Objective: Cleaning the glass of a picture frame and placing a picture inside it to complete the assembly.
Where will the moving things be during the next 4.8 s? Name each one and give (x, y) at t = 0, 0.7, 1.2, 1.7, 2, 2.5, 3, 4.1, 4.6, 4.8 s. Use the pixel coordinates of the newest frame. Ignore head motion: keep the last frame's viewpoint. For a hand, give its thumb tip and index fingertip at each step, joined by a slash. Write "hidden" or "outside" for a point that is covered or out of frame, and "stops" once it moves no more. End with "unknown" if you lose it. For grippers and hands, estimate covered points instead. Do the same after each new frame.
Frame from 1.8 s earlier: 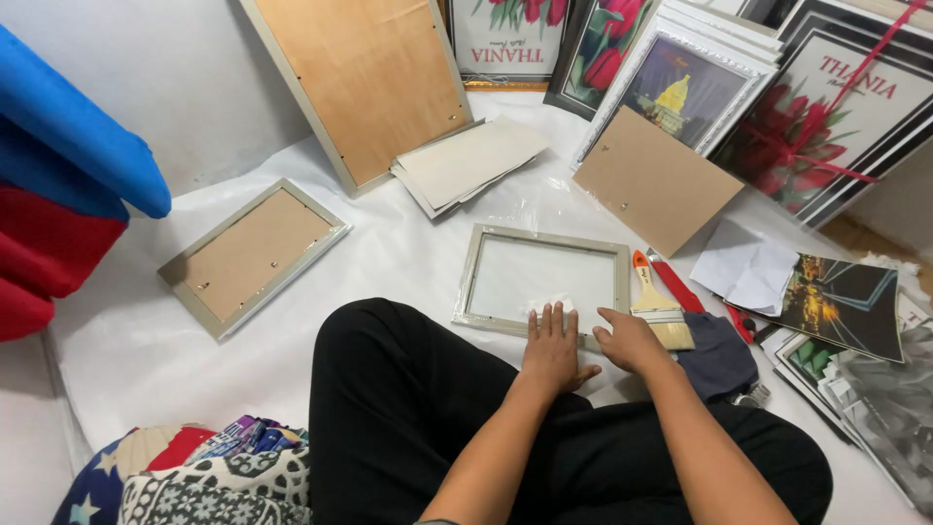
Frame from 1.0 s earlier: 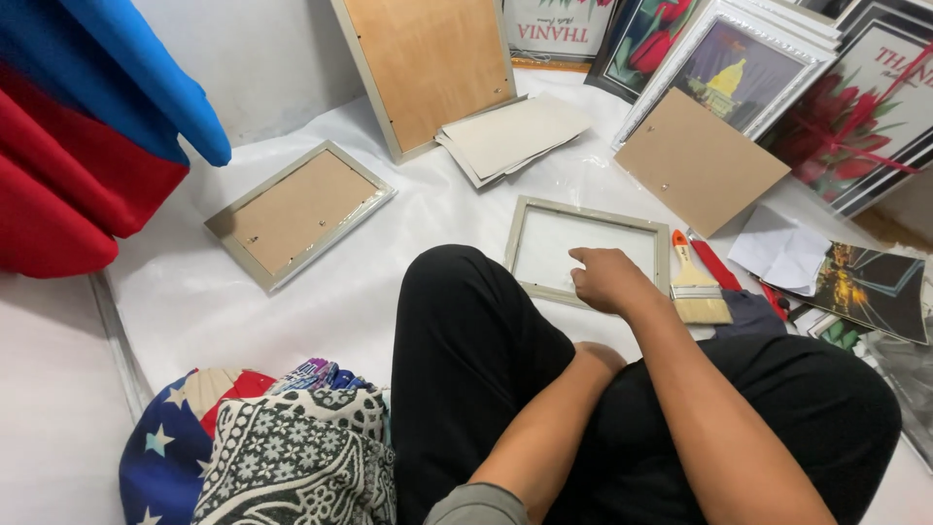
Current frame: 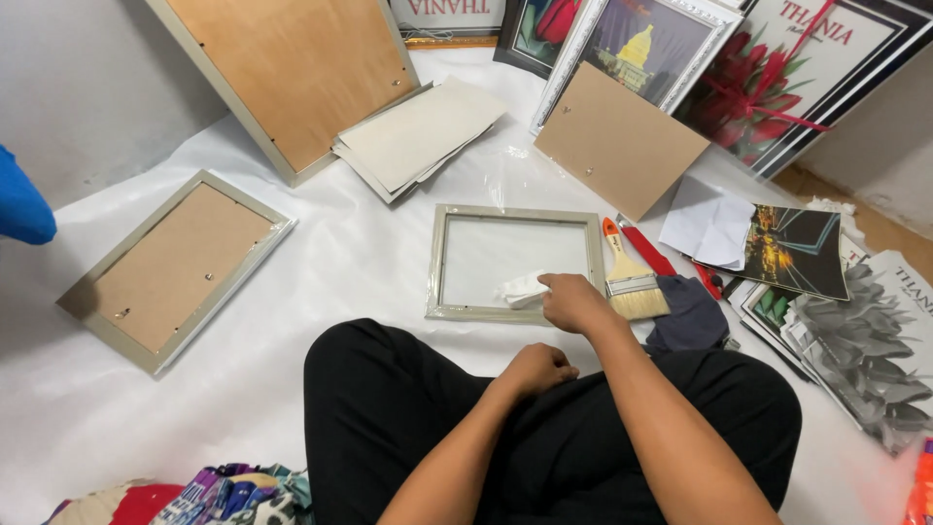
crumpled white tissue: (522, 290) (522, 284) (519, 290) (551, 285) (510, 294) (536, 291) (550, 271) (539, 283) (541, 273) (562, 278)
left hand: (574, 372)/(566, 373) (451, 224)/(430, 209) (449, 235)/(430, 228) (448, 236)/(430, 227) (448, 232)/(428, 225) (451, 229)/(429, 223) stops
right hand: (552, 296)/(543, 283) (515, 305)/(519, 280) (494, 307)/(508, 285) (522, 296)/(544, 271) (481, 316)/(501, 285) (481, 305)/(521, 279) (518, 277)/(541, 257) (487, 299)/(525, 270) (509, 277)/(536, 262) (511, 281)/(551, 264)

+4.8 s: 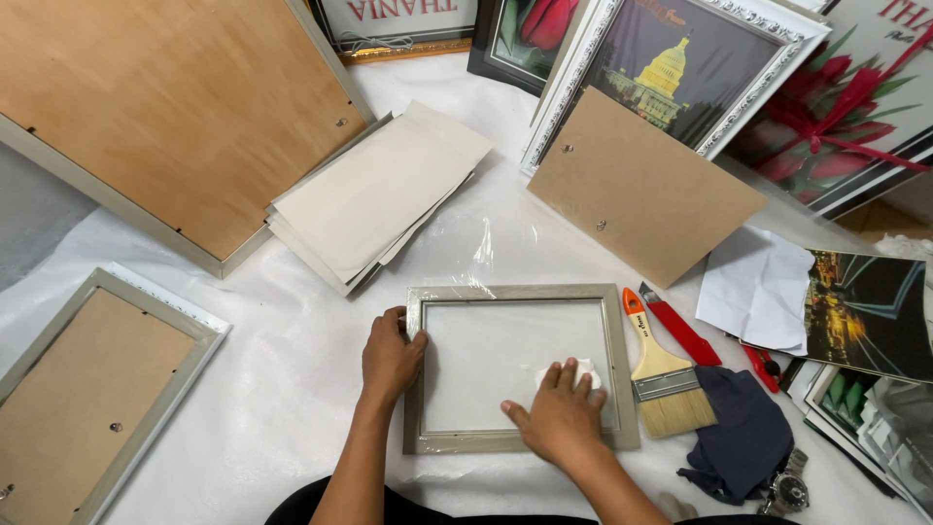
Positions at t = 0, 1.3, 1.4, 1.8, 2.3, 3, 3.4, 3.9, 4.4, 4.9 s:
crumpled white tissue: (571, 376) (427, 335) (466, 338) (551, 370) (554, 369) (552, 333) (540, 387) (559, 326) (418, 374) (503, 319)
right hand: (508, 400)/(557, 364) (431, 382)/(439, 339) (465, 384)/(476, 344) (546, 401)/(565, 360) (560, 403)/(565, 366) (577, 345)/(579, 342) (565, 413)/(563, 412) (578, 348)/(580, 344) (443, 401)/(438, 394) (514, 342)/(514, 332)

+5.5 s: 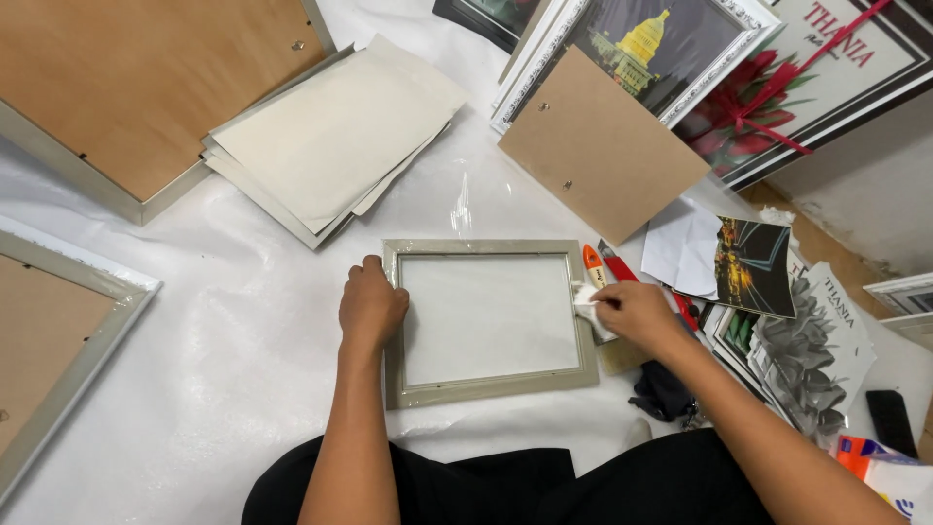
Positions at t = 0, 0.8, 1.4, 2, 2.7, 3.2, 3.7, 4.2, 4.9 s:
crumpled white tissue: (589, 303) (640, 267) (644, 276) stops
wide paintbrush with orange-tipped handle: (606, 319) (606, 319) (618, 319) (521, 317) (573, 314) (557, 293) (423, 277) (605, 285) (609, 335)
left hand: (393, 297)/(375, 268) (391, 298)/(372, 268) (397, 293)/(375, 264) (393, 298)/(371, 271) (388, 296)/(366, 269) (396, 286)/(367, 271) (386, 268)/(375, 269) (409, 269)/(379, 266) (412, 279)/(381, 274)
right hand: (602, 312)/(596, 305) (614, 302)/(616, 302) (605, 304)/(619, 297) (532, 322)/(531, 296) (577, 312)/(573, 304) (567, 296)/(560, 283) (430, 264)/(429, 263) (618, 285)/(612, 273) (619, 338)/(613, 327)

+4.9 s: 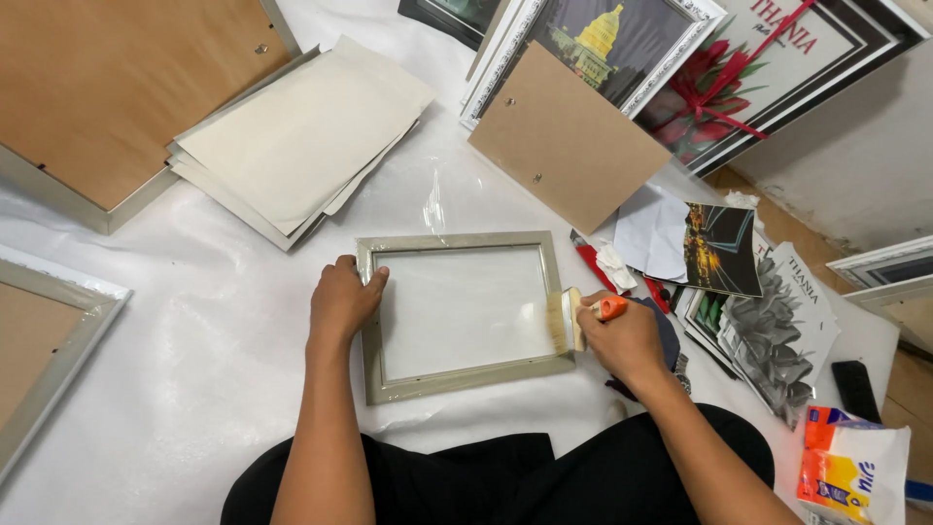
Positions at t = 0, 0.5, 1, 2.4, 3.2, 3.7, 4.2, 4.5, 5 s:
wide paintbrush with orange-tipped handle: (577, 316) (443, 327) (456, 287) (558, 267) (556, 291) (391, 329) (519, 314) (401, 340) (505, 306)
left hand: (382, 270)/(351, 267) (368, 263)/(348, 264) (366, 266)/(349, 257) (362, 260)/(356, 258) stops
right hand: (586, 319)/(581, 309) (452, 329)/(446, 316) (453, 300)/(456, 295) (568, 264)/(568, 256) (568, 286)/(562, 277) (392, 352)/(392, 333) (514, 336)/(517, 323) (406, 366)/(400, 348) (501, 324)/(503, 315)

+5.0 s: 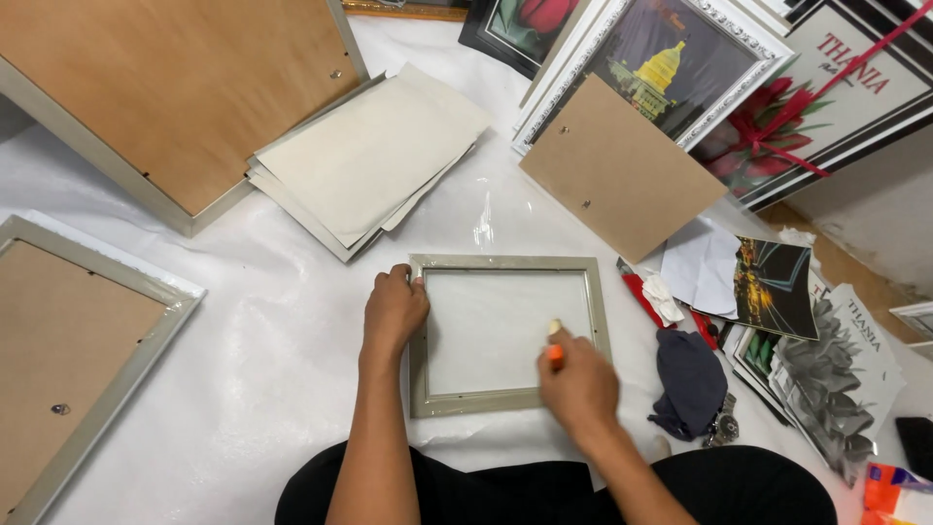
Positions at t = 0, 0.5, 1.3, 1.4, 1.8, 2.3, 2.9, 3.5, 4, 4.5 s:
wide paintbrush with orange-tipped handle: (554, 337) (507, 306) (654, 357) (647, 357) (642, 355) (632, 352) stops
left hand: (416, 282)/(407, 273) (418, 280)/(408, 272) (427, 285)/(414, 275) (429, 284)/(413, 274) (429, 284)/(411, 276) (436, 305)/(397, 274) (422, 296)/(392, 275) (444, 302)/(401, 256) (605, 346)/(600, 345) (712, 345)/(727, 324)
right hand: (548, 353)/(549, 345) (515, 305)/(511, 293) (637, 322)/(646, 307) (634, 322)/(644, 307) (639, 332)/(649, 307) (567, 323)/(567, 300) (575, 331)/(567, 306) (563, 339)/(555, 314) (608, 274)/(600, 262) (637, 270)/(621, 263)

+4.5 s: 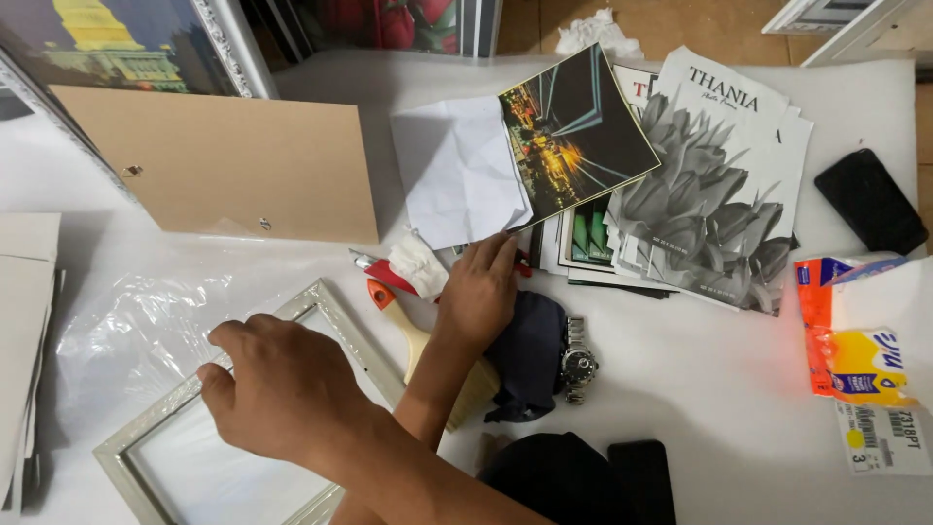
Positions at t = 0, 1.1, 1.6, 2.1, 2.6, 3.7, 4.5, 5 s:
night city picture with Lucky Strike ad on reverse: (569, 137) (567, 140) (559, 101) (470, 343) outside (120, 410) (234, 465) (226, 457)
left hand: (510, 272)/(513, 235) (511, 232)/(501, 234) (474, 196)/(470, 180) (377, 331)/(388, 319) outside outside/(50, 520) (97, 513)/(29, 484) (228, 506)/(152, 470)
right hand: (212, 372)/(225, 345) (192, 395)/(202, 362) (186, 388)/(198, 359) (192, 388)/(198, 358) (143, 435)/(194, 366) (223, 362)/(214, 343) (317, 373)/(328, 334) (292, 450)/(293, 385)

